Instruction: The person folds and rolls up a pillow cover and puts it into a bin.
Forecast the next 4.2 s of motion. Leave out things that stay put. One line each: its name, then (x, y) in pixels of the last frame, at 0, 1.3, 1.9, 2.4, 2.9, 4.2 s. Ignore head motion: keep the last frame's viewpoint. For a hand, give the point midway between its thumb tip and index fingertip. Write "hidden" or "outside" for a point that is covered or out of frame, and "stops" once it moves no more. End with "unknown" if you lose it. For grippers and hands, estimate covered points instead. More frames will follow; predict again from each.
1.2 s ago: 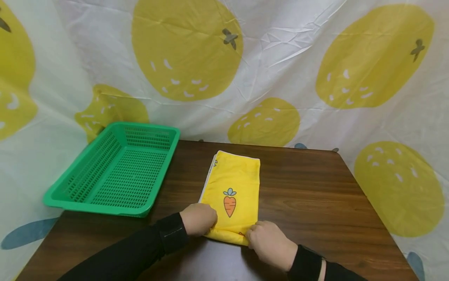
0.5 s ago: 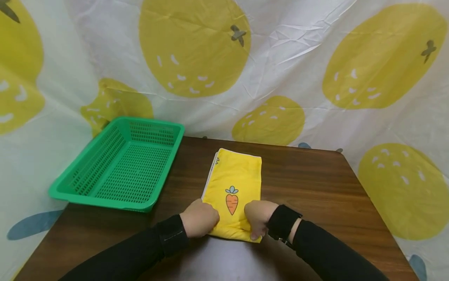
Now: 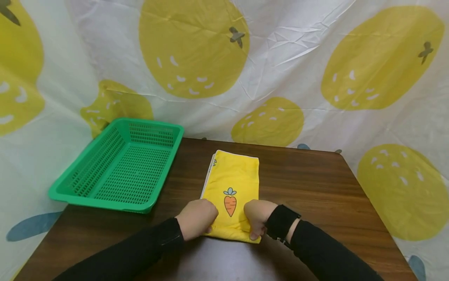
right hand: (248, 228) (247, 235) (246, 229) (245, 228) (245, 222) (246, 219)

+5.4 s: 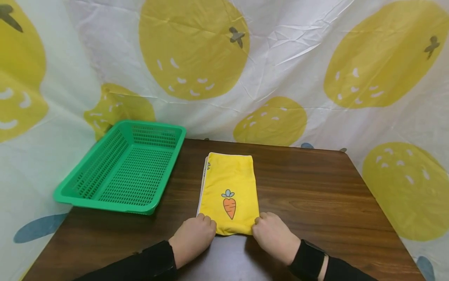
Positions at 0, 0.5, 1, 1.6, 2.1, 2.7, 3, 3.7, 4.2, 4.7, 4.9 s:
left hand: (206, 223) (205, 222) (207, 221) (208, 222) (210, 221) (211, 217) (212, 211) (209, 224) stops

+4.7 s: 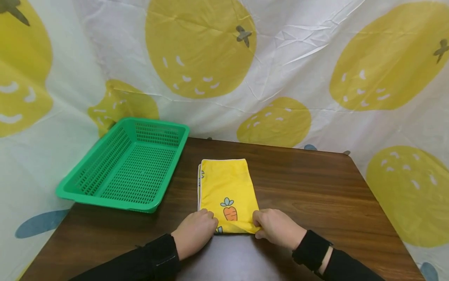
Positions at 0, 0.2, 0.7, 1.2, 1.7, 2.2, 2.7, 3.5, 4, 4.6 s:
yellow carrot-print pillow cover: (227, 197) (228, 198) (231, 199) (231, 199) (231, 198) (231, 199) (231, 198) (236, 200) stops
right hand: (252, 225) (252, 227) (253, 227) (253, 221) (253, 219) (251, 225) (251, 226) (250, 225) (247, 215) (250, 219)

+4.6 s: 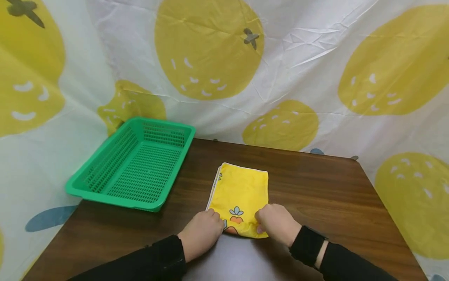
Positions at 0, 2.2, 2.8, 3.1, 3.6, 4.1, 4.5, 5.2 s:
left hand: (215, 221) (217, 213) (217, 211) (218, 206) stops
right hand: (253, 222) (254, 209) (254, 210) (254, 209) (253, 211) (254, 220) (256, 213) (255, 208)

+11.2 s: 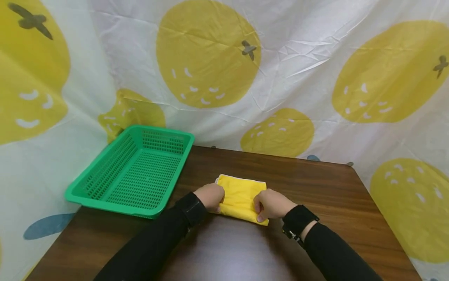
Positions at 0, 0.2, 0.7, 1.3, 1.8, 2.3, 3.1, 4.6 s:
right hand: (252, 212) (253, 214) (252, 217) (252, 218) (253, 221) (253, 214) stops

